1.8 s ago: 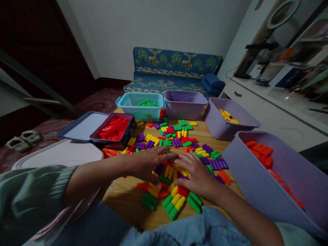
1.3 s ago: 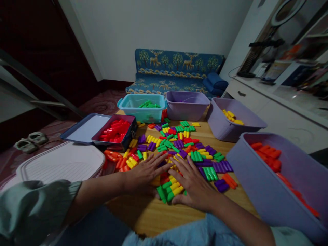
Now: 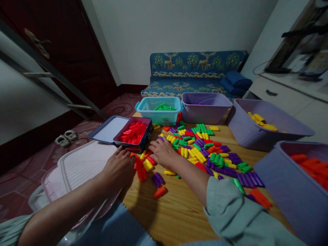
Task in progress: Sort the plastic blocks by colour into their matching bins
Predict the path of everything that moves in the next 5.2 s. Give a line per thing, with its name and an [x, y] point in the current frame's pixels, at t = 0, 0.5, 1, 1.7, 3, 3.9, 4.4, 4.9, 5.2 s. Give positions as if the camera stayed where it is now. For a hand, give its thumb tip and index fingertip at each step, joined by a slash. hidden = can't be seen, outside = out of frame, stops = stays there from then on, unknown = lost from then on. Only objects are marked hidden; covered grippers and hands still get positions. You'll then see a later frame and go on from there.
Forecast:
pile of mixed coloured blocks: [189, 152] [189, 154] [192, 154] [192, 157] [193, 154] [194, 161] [185, 157] stops
bunch of red blocks: [180, 118] [180, 118] [180, 118] [180, 118] [180, 118] [180, 118] [179, 121] [179, 124] [179, 126]
left hand: [133, 165]/[136, 165] [132, 162]/[134, 155] [147, 173]/[159, 158] [136, 165]/[141, 161] [186, 144]/[185, 139] [183, 144]/[184, 140] [182, 145]/[184, 140] [181, 144]/[183, 140] [178, 142]/[179, 138]
right hand: [150, 156]/[150, 151] [144, 178]/[141, 165] [165, 174]/[164, 166] [189, 164]/[189, 159] [192, 164]/[190, 159] [189, 137]/[187, 133] [175, 124]/[178, 121] unknown

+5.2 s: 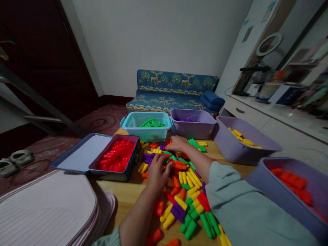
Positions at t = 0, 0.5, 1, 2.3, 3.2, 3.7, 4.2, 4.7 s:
pile of mixed coloured blocks: [180, 183] [183, 184] [189, 191] stops
bunch of red blocks: [169, 143] [170, 149] [171, 151] [173, 163] [178, 165] stops
left hand: [170, 163]/[170, 159] [169, 161]/[165, 152] [171, 166]/[167, 152] [176, 163]/[172, 161] [176, 164]/[173, 152] [181, 170]/[178, 156] stops
right hand: [167, 148]/[171, 144] [169, 148]/[170, 146] [170, 154]/[171, 151] [192, 173]/[189, 163] [184, 168]/[184, 162] [183, 166]/[185, 164] [182, 166]/[184, 160] [180, 167]/[179, 160]

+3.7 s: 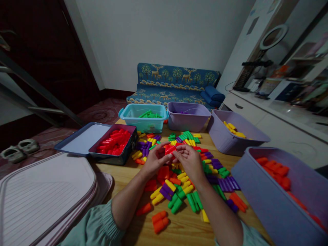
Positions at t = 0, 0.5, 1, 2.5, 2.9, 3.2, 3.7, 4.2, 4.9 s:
left hand: [173, 155]/[171, 144] [172, 155]/[168, 144] [171, 155]/[169, 145] [158, 141]/[168, 143] [165, 146]/[169, 143] [167, 148]/[167, 142] unknown
right hand: [174, 151]/[177, 150] [173, 152]/[176, 147] [172, 152]/[171, 147] [181, 146]/[183, 144] [174, 150]/[175, 146] [171, 154]/[171, 144] [175, 149]/[175, 142] [188, 143]/[189, 138] [199, 159]/[201, 152]

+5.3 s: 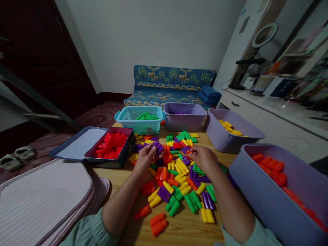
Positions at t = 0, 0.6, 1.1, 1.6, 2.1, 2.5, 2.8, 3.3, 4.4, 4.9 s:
left hand: [159, 147]/[159, 143] [161, 148]/[159, 146] [157, 151]/[159, 147] [157, 179]/[169, 171] [166, 162]/[163, 151] [162, 151]/[159, 144] [161, 151]/[157, 145] [163, 151]/[159, 148] [161, 151]/[162, 146] [161, 151]/[161, 148]
right hand: [189, 155]/[189, 154] [178, 147]/[179, 147] [178, 156]/[179, 152] [175, 164]/[163, 155] [174, 153]/[172, 152] [175, 152]/[172, 150] [176, 150]/[174, 145] [173, 150]/[172, 146] [172, 153]/[172, 146] [171, 154]/[172, 145]

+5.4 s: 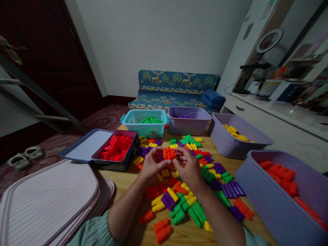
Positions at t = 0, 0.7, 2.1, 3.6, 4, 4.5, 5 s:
bunch of orange blocks: [170, 154] [173, 158] [172, 153] [174, 157] [175, 156] [178, 154] [250, 140]
left hand: [171, 163]/[166, 153] [171, 166]/[170, 155] [164, 152]/[166, 154] [168, 156]/[166, 155] stops
right hand: [175, 160]/[174, 150] [173, 162]/[170, 151] [181, 151]/[178, 155] [170, 157]/[170, 155] [172, 155]/[173, 153] [174, 156]/[176, 153] [251, 138]/[246, 134]

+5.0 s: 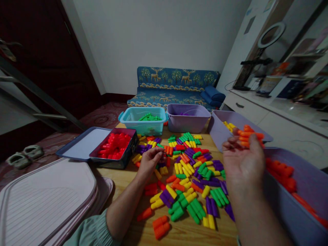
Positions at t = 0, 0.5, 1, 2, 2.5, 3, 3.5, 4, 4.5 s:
bunch of orange blocks: [250, 137] [300, 155] hidden hidden hidden hidden hidden hidden hidden
left hand: [165, 153]/[164, 151] [165, 152]/[164, 151] [167, 158]/[171, 152] [170, 162]/[172, 156] [171, 162]/[174, 152] [170, 162]/[171, 153] [167, 154]/[167, 146] [166, 152]/[164, 150] [169, 155]/[166, 152]
right hand: [251, 135]/[246, 131] outside/[305, 148] [327, 167]/[303, 142] [183, 159]/[181, 153] [182, 153]/[180, 148] [181, 153]/[178, 148] [180, 151]/[178, 147] [181, 148]/[181, 150] [173, 155]/[170, 150]

